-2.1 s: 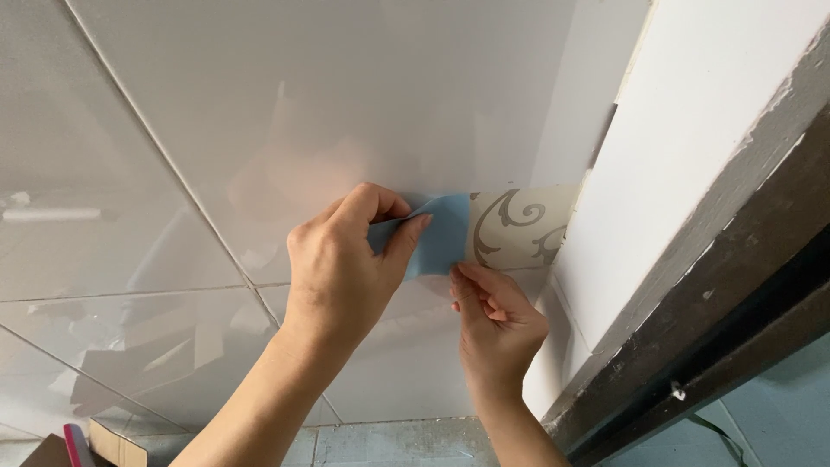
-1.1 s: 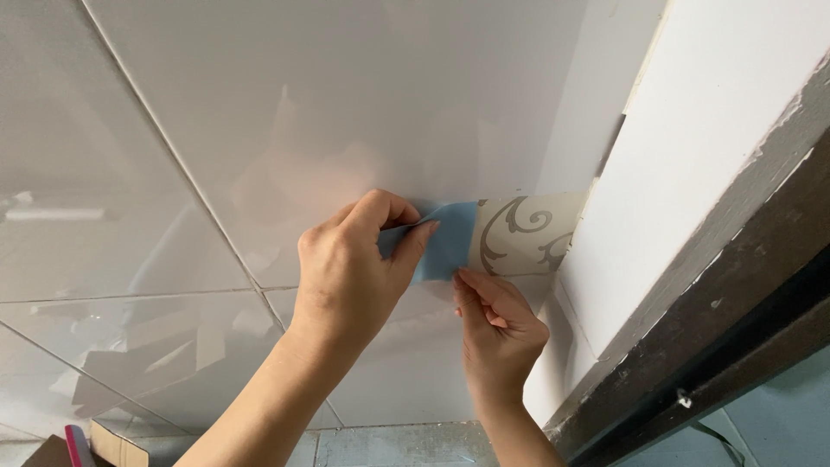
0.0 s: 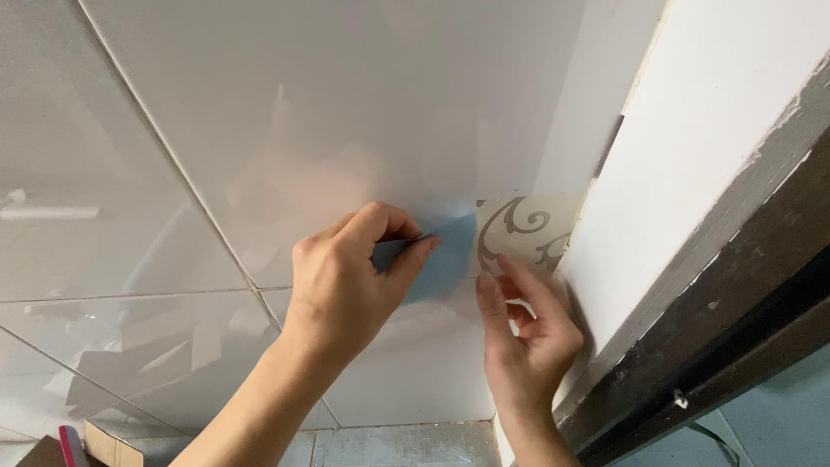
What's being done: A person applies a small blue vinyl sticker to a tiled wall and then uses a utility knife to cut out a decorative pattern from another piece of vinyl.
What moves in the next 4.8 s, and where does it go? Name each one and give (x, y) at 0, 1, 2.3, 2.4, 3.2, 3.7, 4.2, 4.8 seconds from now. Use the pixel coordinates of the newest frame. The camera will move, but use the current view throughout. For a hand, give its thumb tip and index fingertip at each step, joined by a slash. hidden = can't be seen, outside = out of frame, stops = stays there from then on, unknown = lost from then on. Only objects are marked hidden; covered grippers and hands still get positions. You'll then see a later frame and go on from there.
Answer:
left hand: (422, 243)/(403, 242) (430, 240)/(410, 241) (422, 233)/(407, 233) (421, 234)/(406, 234) (421, 233)/(405, 231) (429, 253)/(412, 256) (432, 246)/(411, 242) (430, 232)/(412, 231)
right hand: (483, 286)/(497, 265) (457, 292)/(462, 290) (453, 287)/(468, 287) (452, 287)/(467, 286) (468, 300)/(487, 308) (479, 306)/(499, 282) (448, 319)/(492, 255) (441, 328)/(463, 267)

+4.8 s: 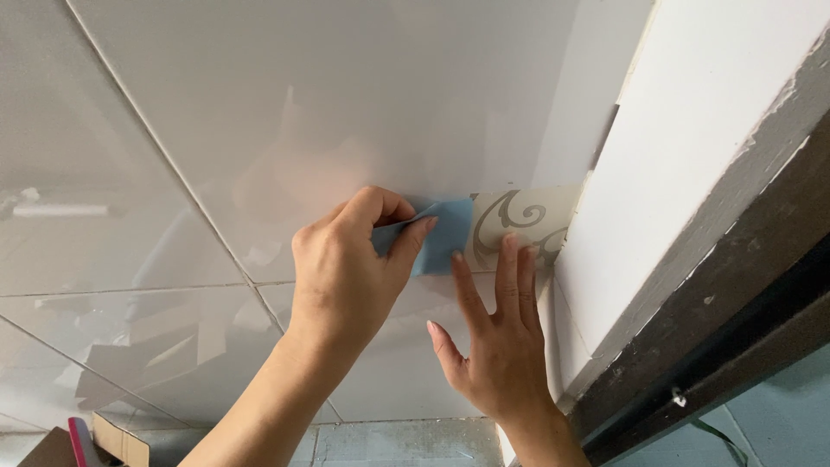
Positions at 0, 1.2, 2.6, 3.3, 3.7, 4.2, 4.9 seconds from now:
left hand: (419, 224)/(400, 224) (420, 235)/(401, 236) (415, 223)/(398, 224) (414, 221)/(397, 222) (404, 235)/(389, 220) (411, 256)/(415, 250) (402, 235)/(402, 227)
right hand: (436, 323)/(456, 260) (444, 291)/(454, 287) (453, 277)/(458, 283) (464, 292)/(472, 308) (420, 294)/(454, 232) (448, 270)/(489, 219) (459, 227)/(456, 203)

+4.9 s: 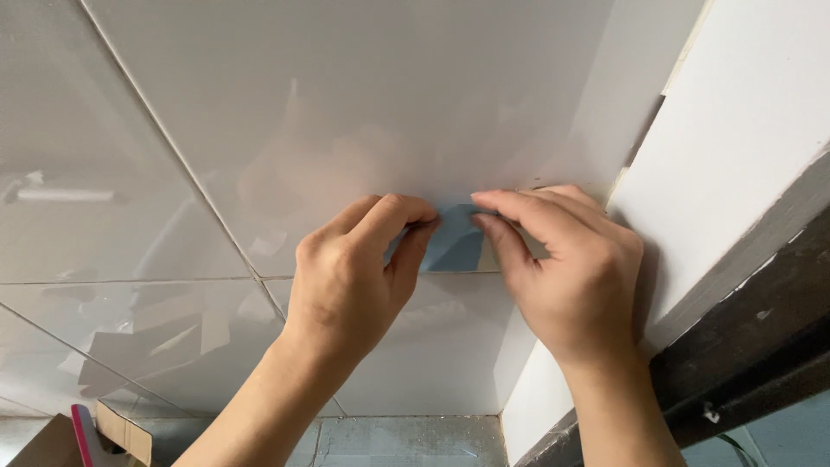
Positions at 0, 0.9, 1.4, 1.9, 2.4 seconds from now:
blue vinyl sticker: (450, 240) (441, 232) (419, 232) (395, 252) (395, 252)
left hand: (421, 228)/(423, 219) (415, 216)/(412, 188) (410, 304)/(419, 284) (459, 317)/(471, 254) (384, 384)/(408, 324)
right hand: (483, 220)/(483, 195) (494, 205)/(488, 194) (485, 197)/(486, 189) (523, 249)/(529, 239) (381, 275)/(410, 210)

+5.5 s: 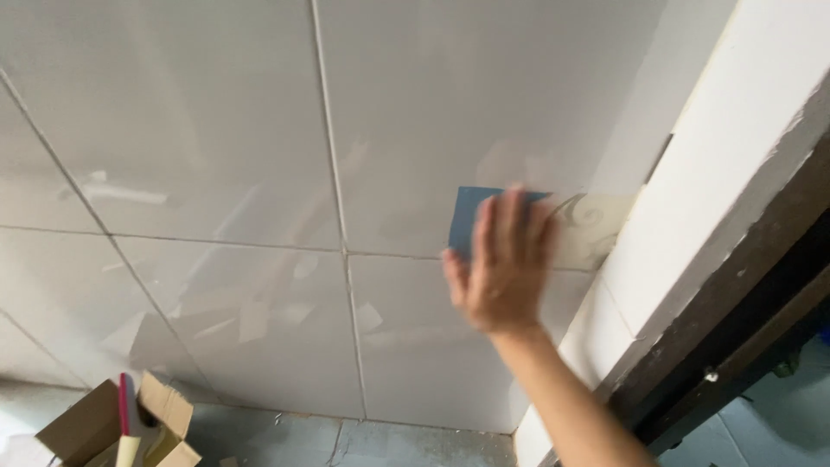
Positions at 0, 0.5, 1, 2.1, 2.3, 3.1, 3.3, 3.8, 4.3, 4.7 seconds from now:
translucent blue plastic ruler: hidden hidden hidden (459, 235) (462, 205) (464, 221) (464, 222) stops
right hand: (448, 251)/(478, 203) (453, 300)/(461, 261) (593, 274)/(637, 228) (633, 337)/(666, 272) (627, 332)/(656, 272) (521, 284)/(534, 258) (525, 278)/(542, 245) (544, 250)/(555, 245) (542, 247)/(559, 246) (553, 230)/(563, 234)

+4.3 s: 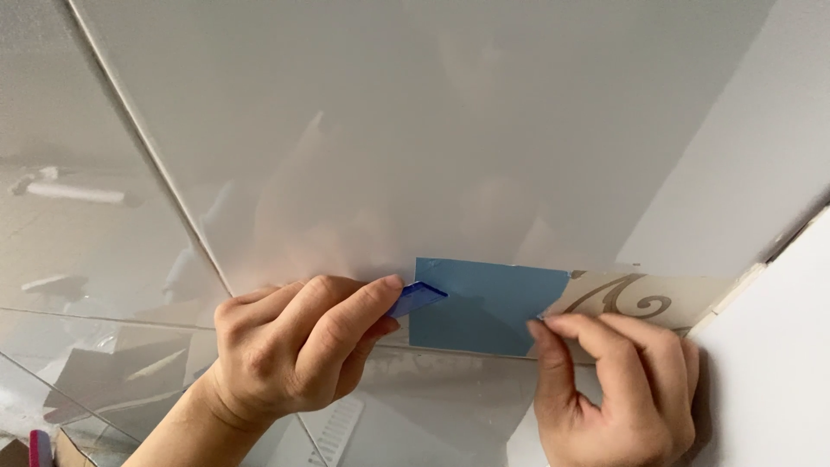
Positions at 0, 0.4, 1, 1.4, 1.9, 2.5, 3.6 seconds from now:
translucent blue plastic ruler: (407, 300) (413, 300) (403, 307) (394, 310) (347, 372) (356, 364) (366, 355)
left hand: (398, 303)/(389, 278) (398, 299)/(396, 279) (392, 307)/(389, 281) (391, 309)/(389, 282) (493, 315)/(515, 321) (499, 327)/(526, 311) (502, 299)/(512, 287)
right hand: (534, 323)/(559, 329) (551, 303)/(568, 314) (542, 310)/(552, 322) (565, 309)/(579, 318) (574, 327)/(598, 340) (552, 331)/(586, 335) (551, 346)/(575, 338)

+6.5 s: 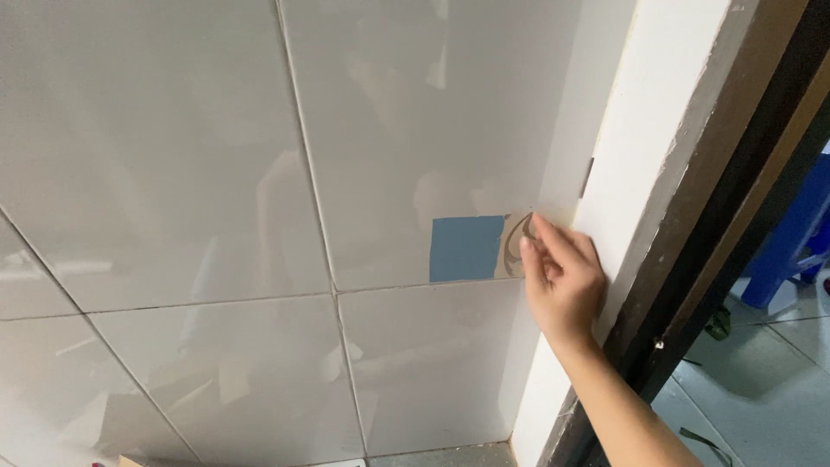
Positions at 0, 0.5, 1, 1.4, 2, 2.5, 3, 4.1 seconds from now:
right hand: (523, 242)/(531, 221) (508, 251)/(508, 245) (511, 245)/(513, 247) (498, 250)/(504, 244) (499, 246)/(506, 252) (499, 252)/(503, 253) (499, 247)/(505, 253) (538, 244)/(543, 237)

